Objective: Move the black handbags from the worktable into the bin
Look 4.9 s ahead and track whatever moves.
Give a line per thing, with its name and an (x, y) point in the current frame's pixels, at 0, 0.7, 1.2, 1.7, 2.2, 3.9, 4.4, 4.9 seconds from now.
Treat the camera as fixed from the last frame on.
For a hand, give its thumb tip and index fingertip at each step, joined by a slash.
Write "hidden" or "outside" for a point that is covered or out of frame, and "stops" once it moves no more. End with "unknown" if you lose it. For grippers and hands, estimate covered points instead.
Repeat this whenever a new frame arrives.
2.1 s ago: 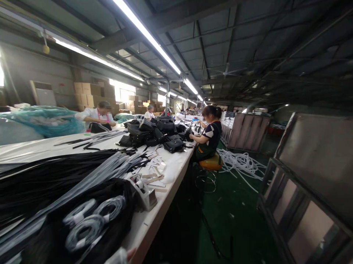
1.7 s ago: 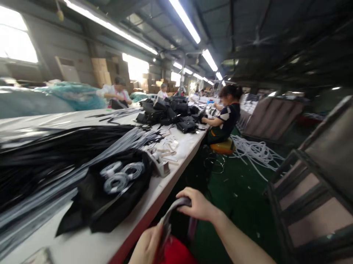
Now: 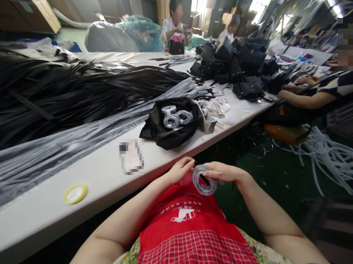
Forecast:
plastic-sleeved black strap: (204, 180) (197, 193) (192, 187) (197, 177) (197, 188) hidden (208, 175) (201, 178)
white paper strip: hidden hidden hidden (219, 121) (206, 180) hidden (210, 170) hidden
left hand: (197, 161)/(199, 163) (201, 179)/(194, 187) (195, 176)/(189, 181) (199, 170)/(192, 177) (200, 172)/(199, 182) unknown
right hand: (201, 173)/(198, 174) (218, 123)/(216, 127) (195, 137)/(194, 139) (219, 123)/(218, 125) (216, 176)/(219, 182) unknown

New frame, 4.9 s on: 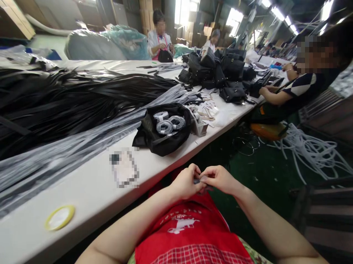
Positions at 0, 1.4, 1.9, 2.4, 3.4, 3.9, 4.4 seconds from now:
plastic-sleeved black strap: (199, 181) (192, 167) (193, 164) (190, 155) (189, 158) (188, 157) (192, 157)
white paper strip: hidden (193, 164) (195, 161) (192, 154) (189, 158) (188, 157) (193, 162)
left hand: (205, 185)/(200, 176) (197, 164)/(191, 165) (199, 159)/(194, 162) (196, 154)/(192, 155) (190, 159)/(189, 159) (191, 155)/(190, 159) (188, 161)/(193, 158)
right hand: (200, 179)/(199, 181) (207, 118)/(205, 121) (208, 129)/(208, 133) (196, 154)/(194, 159) (192, 161)/(192, 168) (190, 163)/(187, 167) (192, 164)/(188, 163)

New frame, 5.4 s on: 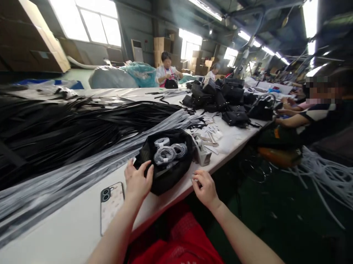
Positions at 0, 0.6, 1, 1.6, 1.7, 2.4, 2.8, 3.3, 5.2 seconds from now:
smartphone in pale case: (112, 207) (112, 207) (112, 207) (110, 209) (109, 205) (105, 202) (95, 208) (93, 211) (101, 206)
open black fabric bag: (167, 160) (160, 173) (162, 170) stops
left hand: (150, 168)/(148, 163) (133, 181)/(128, 169) (89, 168)/(88, 167) (110, 212)/(96, 214) (123, 214)/(104, 215) (114, 213)/(98, 205) (94, 203)/(103, 210) (89, 205)/(101, 208) (94, 203)/(104, 204)
right hand: (194, 180)/(191, 179) (189, 182)/(187, 182) (183, 186)/(182, 183) (165, 218)/(163, 218) (152, 231)/(148, 233) (118, 223)/(118, 229) (116, 206)/(113, 194) (109, 213)/(109, 194) unknown

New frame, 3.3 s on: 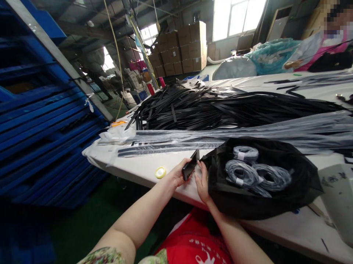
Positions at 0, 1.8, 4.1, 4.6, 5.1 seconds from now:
plastic-sleeved black strap: hidden hidden (155, 136) outside outside
smartphone in pale case: (190, 165) (195, 165) (115, 149) stops
left hand: (190, 160)/(194, 167) (192, 160)/(196, 165) (151, 138)/(145, 142) (149, 262)/(149, 263) outside

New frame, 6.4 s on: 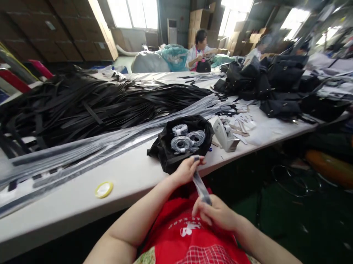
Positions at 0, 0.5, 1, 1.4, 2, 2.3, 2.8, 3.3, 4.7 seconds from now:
plastic-sleeved black strap: (200, 183) (207, 168) (225, 191) (201, 172) (208, 173) (207, 168) (209, 175) (198, 157) (202, 214)
left hand: (203, 162)/(207, 162) (213, 168)/(218, 169) (222, 185)/(227, 207) (211, 193)/(207, 194) (201, 152)/(218, 164) (214, 173)/(211, 165) (206, 162)/(212, 187) (184, 136)/(201, 146) (206, 196)/(207, 189)
right hand: (198, 197)/(195, 212) (198, 205)/(195, 214) (217, 190)/(215, 170) unknown

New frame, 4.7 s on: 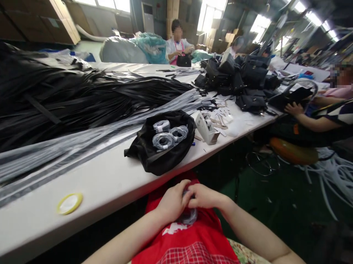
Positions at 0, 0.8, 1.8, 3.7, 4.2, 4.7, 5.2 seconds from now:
plastic-sleeved black strap: (188, 209) (182, 202) (184, 204) hidden (191, 212) (189, 207) (190, 209)
white paper strip: hidden hidden (197, 140) (193, 193) (193, 196) (191, 196) (190, 198)
left hand: (191, 191)/(192, 184) (184, 184)/(182, 195) (186, 186)/(185, 195) unknown
right hand: (187, 207)/(188, 206) (197, 141)/(198, 142) (200, 139)/(200, 141) (192, 188)/(195, 191) (190, 193)/(192, 197) (192, 193)/(190, 193) (191, 195)/(190, 198)

